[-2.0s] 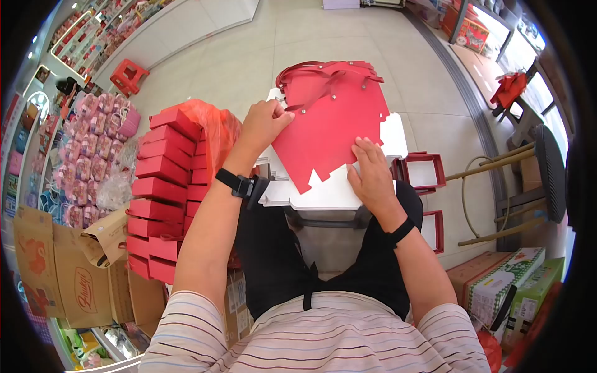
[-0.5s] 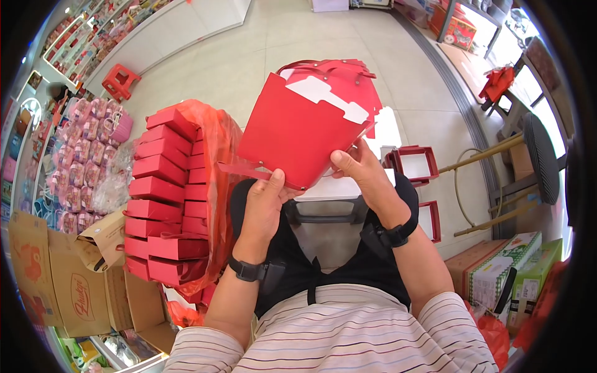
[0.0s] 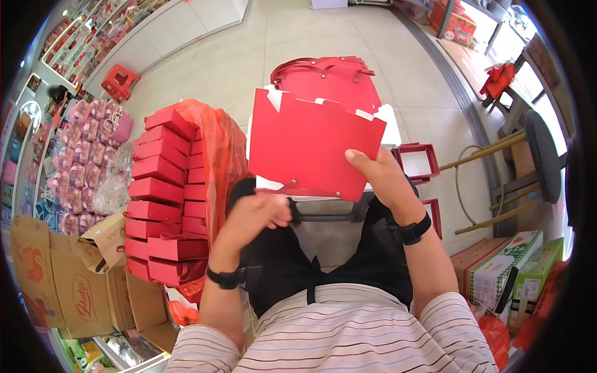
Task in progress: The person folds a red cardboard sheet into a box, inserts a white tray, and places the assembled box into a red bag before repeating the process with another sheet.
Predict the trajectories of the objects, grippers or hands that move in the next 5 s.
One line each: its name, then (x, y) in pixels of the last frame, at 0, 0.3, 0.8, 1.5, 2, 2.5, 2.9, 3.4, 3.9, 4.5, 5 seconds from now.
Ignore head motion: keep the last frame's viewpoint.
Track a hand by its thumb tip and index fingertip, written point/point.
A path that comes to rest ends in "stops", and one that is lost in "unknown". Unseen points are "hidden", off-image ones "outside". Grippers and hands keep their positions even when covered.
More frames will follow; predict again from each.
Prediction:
red cardboard box sleeve with ribbon handles: (312, 147) (313, 157) (325, 154) (327, 156) (335, 151) (321, 156) (326, 161) (328, 161) (328, 161) (326, 159) (321, 165)
left hand: (281, 197)/(287, 210) (281, 155)/(262, 138) (277, 142)/(264, 119) (281, 143)/(265, 114) (330, 170)/(341, 147) (252, 144)/(236, 120) (272, 150)/(282, 127) (287, 155)/(291, 128) (290, 156)/(298, 136) (272, 135)/(291, 130) (273, 137)/(295, 142)
right hand: (350, 150)/(342, 150) (354, 153)/(344, 149) (355, 156)/(363, 123) (361, 138)/(357, 119) (376, 135)/(362, 123) (356, 142)/(349, 128) (358, 144)/(351, 131) (357, 145)/(346, 125) (355, 143)/(346, 133) (359, 141)/(350, 129) (361, 138)/(354, 135)

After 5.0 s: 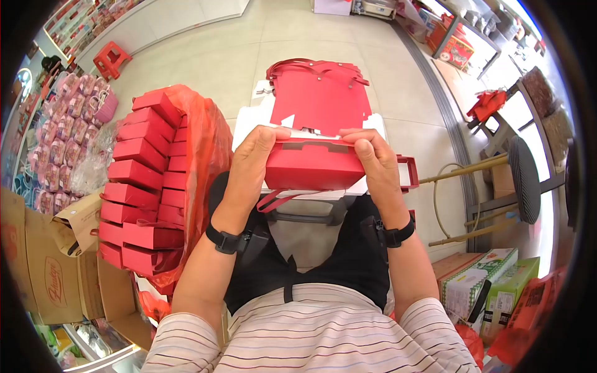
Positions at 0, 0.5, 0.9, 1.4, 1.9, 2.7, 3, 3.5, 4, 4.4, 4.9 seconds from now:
red cardboard box sleeve with ribbon handles: (312, 163) (316, 165) (315, 165) (316, 160) (338, 121) (317, 143) (310, 146) (307, 144) (312, 145) (318, 148) (314, 170)
red tray with white inside: (406, 173) (406, 173) (406, 173) (406, 173) (406, 173) (406, 173) (406, 173) (403, 172) (416, 171) (424, 165) (401, 145)
left hand: (268, 130)/(289, 138) (284, 145)/(292, 137) (283, 143)/(292, 138) (289, 145)/(292, 132) (268, 154)/(274, 136) (284, 132)/(301, 128) (281, 134)/(295, 129) (281, 133)/(296, 129) (284, 132)/(299, 128) (285, 135)/(303, 132) (275, 161)/(292, 153)
right hand: (354, 142)/(346, 138) (348, 151)/(342, 141) (348, 151)/(342, 142) (335, 181)/(342, 127) (347, 165)/(380, 117) (447, 194)/(450, 186) (436, 220)/(437, 215) (402, 193)/(401, 182) (412, 190)/(414, 186) (429, 178)/(431, 174) (413, 162)/(418, 152)

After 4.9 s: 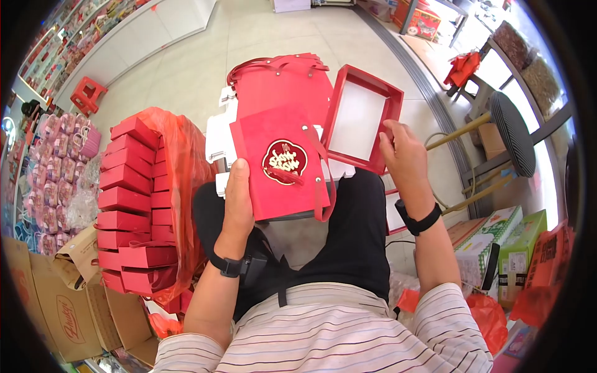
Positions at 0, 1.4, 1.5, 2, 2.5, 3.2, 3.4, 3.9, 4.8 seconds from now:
red cardboard box sleeve with ribbon handles: (282, 163) (257, 187) (255, 187) (257, 183) (276, 189) (261, 177) (251, 178) (216, 183) (117, 219)
red tray with white inside: (361, 118) (322, 187) (319, 188) (322, 183) (332, 188) (293, 167) (279, 170) hidden hidden
left hand: (240, 161)/(257, 151) (222, 179)/(240, 171) (219, 178)/(236, 170) (219, 172)/(233, 161) (236, 175)/(244, 161) (222, 171)/(234, 159) (213, 173)/(225, 159) (180, 187)/(177, 168) (104, 234)/(93, 207)
right hand: (384, 135)/(387, 124) (348, 157)/(339, 141) (347, 160)/(337, 146) (350, 159)/(339, 147) (344, 150)/(340, 143) (317, 165)/(316, 143) (294, 172)/(293, 149) (240, 178)/(247, 149) (179, 209)/(174, 178)

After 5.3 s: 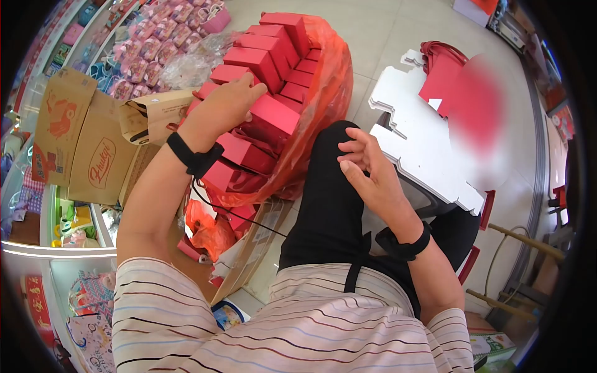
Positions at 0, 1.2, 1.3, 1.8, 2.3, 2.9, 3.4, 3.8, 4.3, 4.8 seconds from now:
red cardboard box sleeve with ribbon handles: (271, 119) (263, 128) (262, 128) (259, 133) (261, 133) (257, 123) stops
red cardboard box sleeve with ribbon handles: (462, 95) (462, 95) (462, 95) (462, 95) (462, 95) (462, 95) (463, 95) (464, 133) (461, 132) (457, 133)
left hand: (245, 117)/(260, 91) (266, 132)/(257, 107) (260, 133)/(253, 113) (265, 133)/(258, 107) (269, 116)/(261, 90) (435, 90)/(420, 84) (439, 87)/(439, 98) (441, 169)/(437, 179) (419, 139)/(419, 120) (415, 146)/(417, 126)
right hand: (344, 164)/(348, 133) (378, 176)/(377, 154) (379, 177)/(377, 155) (387, 181)/(386, 162) (438, 178)/(437, 160) (475, 170)/(486, 153) (492, 174)/(493, 166) (473, 175)/(470, 155) (477, 190)/(472, 174) (471, 188)/(466, 175)

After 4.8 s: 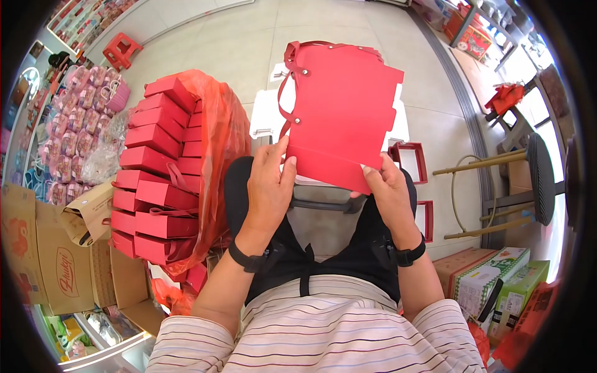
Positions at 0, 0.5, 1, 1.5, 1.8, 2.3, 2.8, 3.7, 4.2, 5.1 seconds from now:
red cardboard box sleeve with ribbon handles: (341, 119) (339, 125) (324, 134) (301, 100) (320, 116) (341, 124) (330, 138) (338, 147) stops
left hand: (292, 159)/(287, 140) (286, 155)/(288, 151) (290, 151)/(288, 168) (286, 150)/(293, 144) (317, 159)/(326, 152) (256, 145)/(250, 130) (297, 141)/(282, 123) (303, 117)/(297, 109) (310, 127)/(289, 89) (343, 158)/(356, 135)
right hand: (366, 166)/(358, 156) (366, 168)/(358, 160) (364, 171)/(356, 161) (365, 149)/(364, 137) (360, 143)/(352, 131) (386, 143)/(373, 131) (380, 153)/(370, 142) (391, 131)/(381, 116) (381, 132)/(377, 115) (378, 133)/(370, 119)

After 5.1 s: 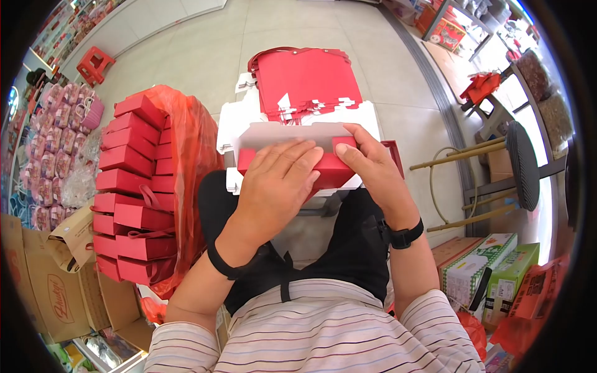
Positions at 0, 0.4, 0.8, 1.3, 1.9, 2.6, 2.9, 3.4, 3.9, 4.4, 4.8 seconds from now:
red cardboard box sleeve with ribbon handles: (303, 160) (296, 163) (295, 166) (298, 167) (297, 165) (297, 167) (299, 166) (330, 122) (320, 145) (293, 142) (299, 142)
left hand: (307, 173)/(317, 150) (215, 150)/(231, 135) (243, 158)/(249, 140) (247, 155)/(253, 129) (244, 143)/(257, 136) (260, 149)/(265, 143) (246, 143)/(262, 138) (232, 143)/(232, 129) (291, 150)/(288, 136) (263, 140)/(274, 131) (269, 138)/(281, 130)
right hand: (342, 144)/(335, 129) (341, 141)/(332, 130) (340, 144)/(331, 134) (337, 150)/(327, 136) (344, 135)/(335, 126) (332, 148)/(328, 140) (337, 144)/(328, 137) (346, 166)/(374, 120) (318, 228)/(327, 188) (428, 221)/(433, 217) (408, 233)/(412, 233)

